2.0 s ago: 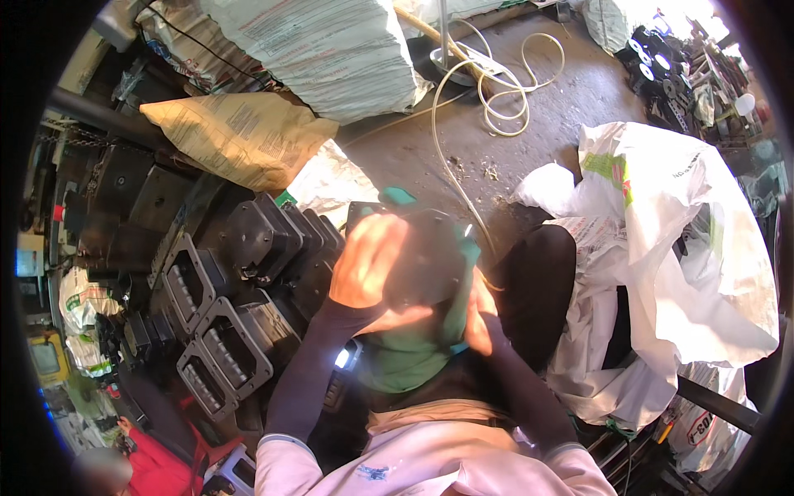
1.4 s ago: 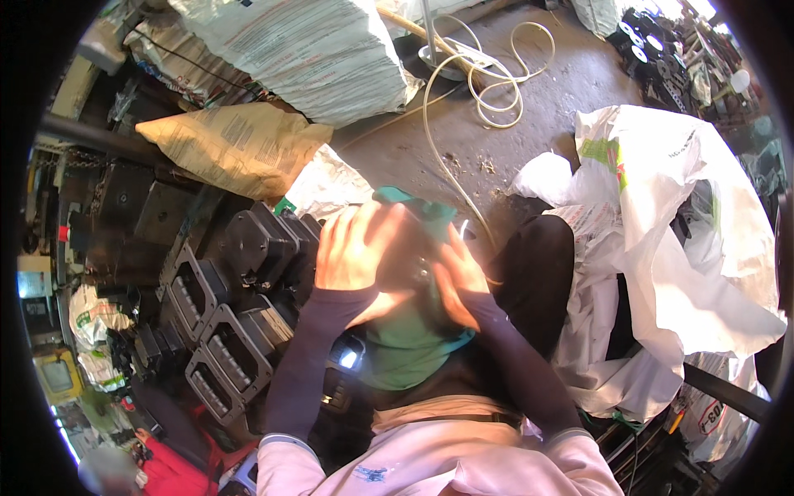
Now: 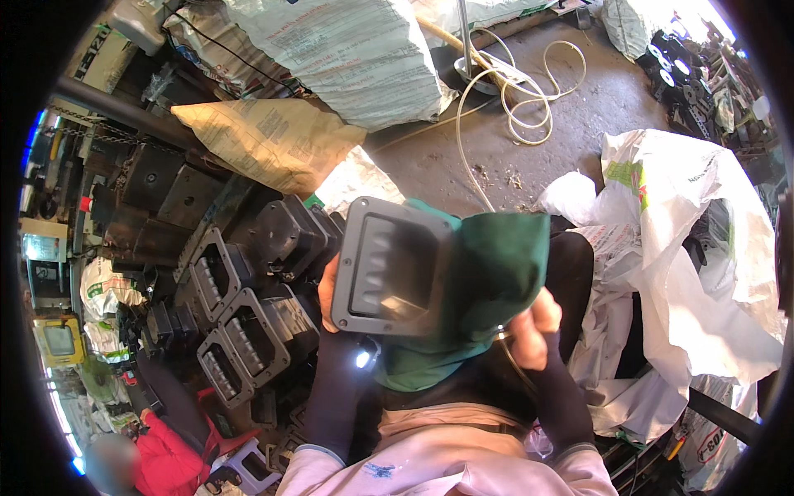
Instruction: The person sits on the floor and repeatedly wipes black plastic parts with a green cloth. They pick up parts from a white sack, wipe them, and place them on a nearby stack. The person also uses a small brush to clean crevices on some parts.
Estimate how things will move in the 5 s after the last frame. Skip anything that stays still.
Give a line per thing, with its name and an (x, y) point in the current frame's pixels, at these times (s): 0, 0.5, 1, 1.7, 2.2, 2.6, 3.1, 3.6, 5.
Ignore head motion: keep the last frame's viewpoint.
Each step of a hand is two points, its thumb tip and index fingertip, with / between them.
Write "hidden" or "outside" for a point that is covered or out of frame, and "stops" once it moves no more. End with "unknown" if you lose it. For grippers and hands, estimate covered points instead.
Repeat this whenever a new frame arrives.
black plastic recessed handle housing: (392, 269) (399, 283) (390, 270) (401, 286) (414, 310) (419, 304) (423, 274) (430, 278) (422, 352)
green cloth: (474, 285) (422, 273) (447, 288) (448, 295) (447, 268) (448, 273) (468, 266) (464, 264) (408, 272)
left hand: (323, 256)/(360, 242) (343, 266)/(379, 254) (344, 264)/(375, 255) (343, 276)/(382, 259) (367, 301)/(408, 274) (373, 291)/(413, 275) (372, 245)/(410, 247) (399, 255)/(423, 260) (421, 378)/(387, 328)
right hand: (503, 313)/(491, 280) (384, 250)/(384, 188) (410, 353)/(409, 307) (473, 271)/(466, 262) (440, 347)/(393, 298) (417, 382)/(423, 309) (448, 352)/(436, 288) (455, 323)/(446, 286) (442, 332)/(447, 312)

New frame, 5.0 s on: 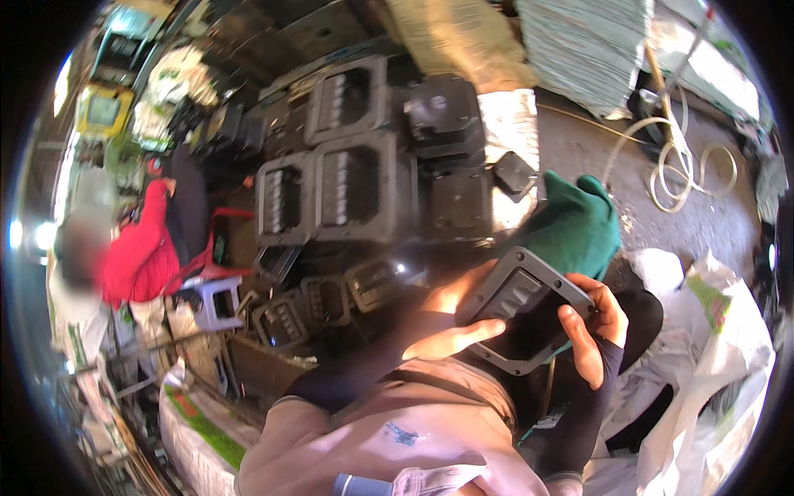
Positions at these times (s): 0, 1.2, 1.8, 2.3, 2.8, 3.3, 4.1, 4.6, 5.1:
black plastic recessed handle housing: (526, 311) (285, 280) (291, 263) (293, 263) (285, 258) hidden hidden hidden hidden
black plastic recessed handle housing: (514, 174) (514, 174) (514, 174) (514, 174) (514, 174) (514, 174) (521, 170) (629, 106) (656, 172)
green cloth: (566, 233) (530, 278) (531, 278) (528, 280) (529, 278) (542, 278) (556, 270) (580, 261) (557, 288)
yellow-handled nozzle tool with hose: (595, 294) (595, 294) (595, 294) (595, 294) (595, 294) (595, 294) (595, 294) (595, 294) (562, 281)
left hand: (503, 334)/(498, 264) (284, 283)/(262, 286) (289, 264)/(264, 263) (292, 264)/(268, 260) (295, 278)/(279, 273) (533, 212)/(534, 202) (531, 183)/(504, 149) (587, 80)/(619, 92) (610, 122)/(635, 138)
right hand: (560, 307)/(567, 291) (583, 255)/(579, 260) (587, 255)/(582, 263) (586, 259)/(579, 269) (581, 266)/(572, 269) (604, 294)/(604, 292) (565, 329)/(573, 321) (517, 354)/(531, 339) (541, 302)/(557, 294)

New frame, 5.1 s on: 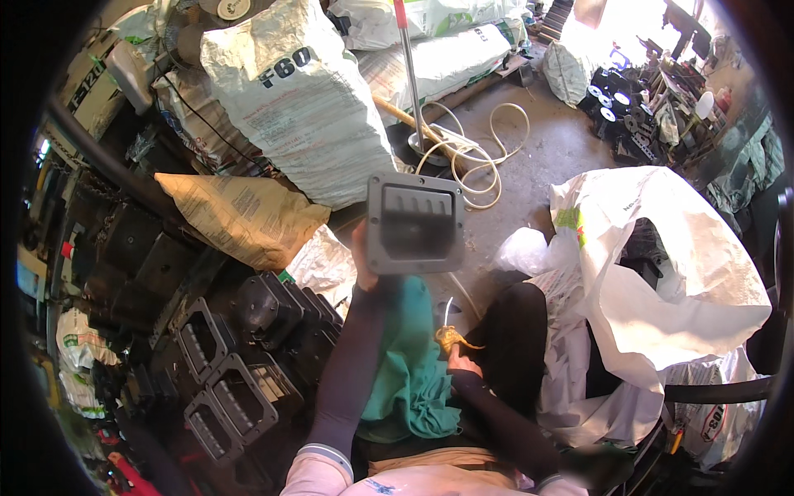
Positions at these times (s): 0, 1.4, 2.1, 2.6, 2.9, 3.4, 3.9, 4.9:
black plastic recessed handle housing: (416, 223) (385, 214) (432, 215) (428, 213) (423, 216) (428, 217) (412, 206) (363, 313)
yellow-handled nozzle tool with hose: (449, 340) (475, 297) (486, 289) (496, 297) (493, 287) (516, 270) (456, 358) (461, 346)
left hand: (360, 224)/(387, 214) (374, 209)/(372, 196) (428, 247)/(412, 190) (428, 253)/(429, 202) (425, 258)/(448, 224) (434, 252)/(452, 231) (422, 234)/(387, 189) (368, 321)/(319, 281)
right hand: (447, 367)/(454, 351) (464, 319)/(475, 320) (481, 297)/(491, 299) (491, 314)/(499, 317) (494, 299)/(506, 300) (499, 291)/(509, 295) (454, 372)/(469, 369) (469, 395)/(473, 384)

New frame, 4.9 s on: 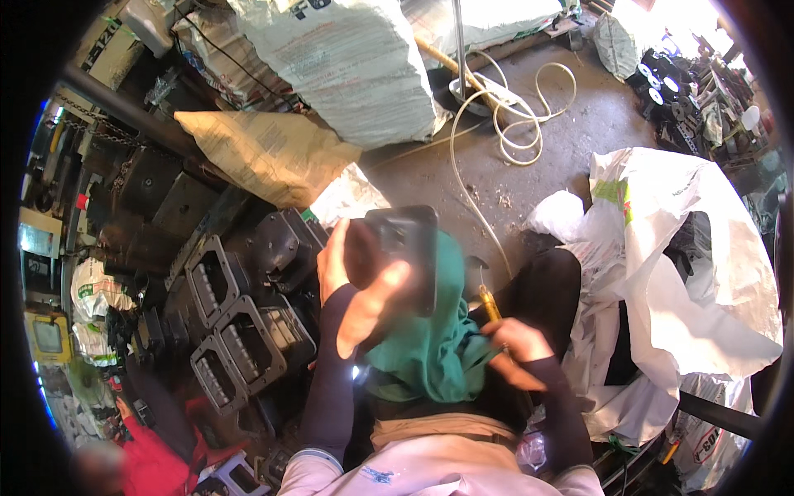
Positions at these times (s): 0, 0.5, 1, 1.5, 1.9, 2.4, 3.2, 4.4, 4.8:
black plastic recessed handle housing: (392, 258) (410, 277) (408, 296) (417, 287) (420, 286) (418, 267) (415, 266) (417, 278) (410, 272)
green cloth: (432, 337) (432, 314) (415, 348) (419, 353) (422, 353) (426, 346) (433, 322) (438, 329) (425, 322)
left hand: (397, 267)/(346, 219) (415, 311)/(376, 256) (386, 262)/(371, 243) (408, 330)/(368, 282) (421, 325)/(430, 246) (426, 303)/(384, 230) (415, 308)/(382, 232) (414, 309)/(396, 240) (410, 309)/(396, 239)
right hand: (491, 360)/(497, 348) (458, 257)/(459, 232) (438, 314)/(456, 269) (440, 313)/(462, 273) (440, 309)/(459, 267) (440, 291)/(457, 247) (453, 350)/(460, 318) (464, 302)/(466, 269) (434, 348)/(433, 318)

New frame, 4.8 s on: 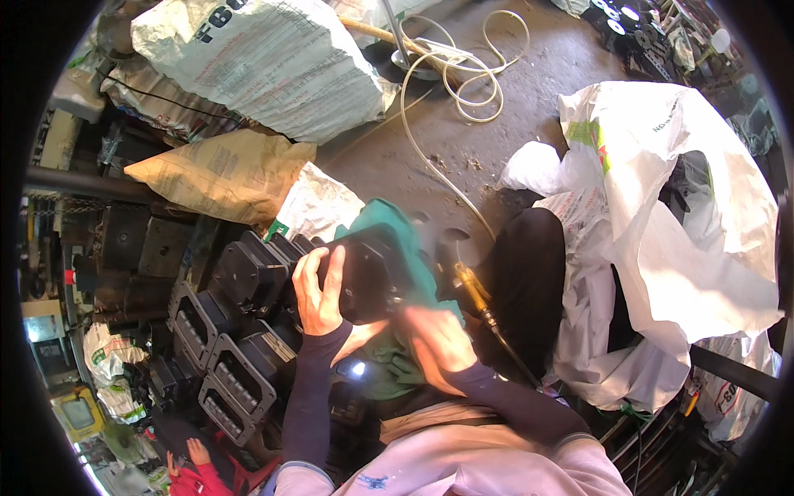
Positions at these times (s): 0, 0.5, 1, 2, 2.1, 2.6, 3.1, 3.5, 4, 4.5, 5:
black plastic recessed handle housing: (368, 275) (366, 281) (368, 278) (378, 271) (378, 269) (381, 273) (316, 269) (354, 284) (375, 289) (369, 342) (407, 359)
green cloth: (399, 320) (398, 322) (401, 321) (403, 333) (410, 328) (423, 324) (426, 302) (434, 300) (421, 292) stops
left hand: (380, 311)/(341, 247) (373, 315)/(352, 252) (383, 313)/(342, 249) (389, 278)/(327, 230) (389, 275)/(326, 230) (392, 277)/(324, 233) (287, 277)/(300, 244) (293, 287)/(317, 274) (334, 288)/(360, 270) (368, 347)/(347, 282) (384, 416)/(342, 342)
right hand: (413, 347)/(403, 318) (400, 275)/(393, 248) (415, 342)/(403, 318) (416, 330)/(439, 294) (435, 294)/(456, 265) (412, 368)/(395, 348) (508, 284)/(501, 261) (460, 265)/(465, 221) (402, 372)/(381, 341) (489, 284)/(472, 238) (470, 306)/(460, 272)

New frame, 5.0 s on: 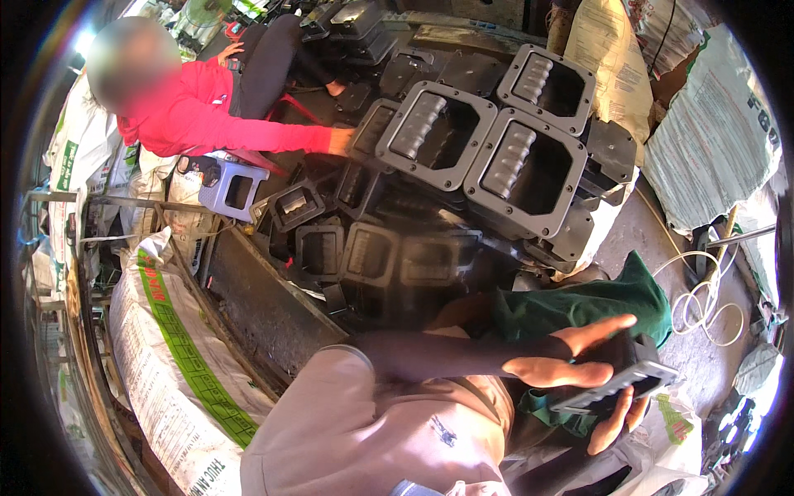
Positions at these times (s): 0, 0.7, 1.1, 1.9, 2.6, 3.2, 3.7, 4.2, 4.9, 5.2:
black plastic recessed handle housing: (617, 376) (374, 242) (342, 207) (333, 208) (299, 203) (309, 182) (312, 173) hidden hidden hidden
green cloth: (583, 312) (583, 312) (583, 312) (583, 312) (583, 312) (583, 312) (583, 312) (594, 339) (582, 350) (582, 350)
large white woven sack with green stripe: (658, 446) (658, 446) (658, 446) (658, 446) (658, 446) (658, 446) (658, 446) (658, 446) outside outside
left hand: (598, 390)/(629, 318) (353, 226)/(362, 226) (311, 193)/(325, 200) (328, 212)/(315, 215) (286, 196)/(285, 200) (304, 197)/(299, 197) (314, 191)/(312, 193) (327, 147)/(327, 143) (643, 386)/(656, 381) (645, 377)/(658, 371)
right hand: (625, 393)/(637, 373) (559, 360)/(571, 336) (566, 354)/(574, 335) (576, 348)/(580, 332) (580, 342)/(582, 333) (581, 344)/(582, 335) (581, 344)/(582, 335) (568, 360)/(579, 346) outside unknown

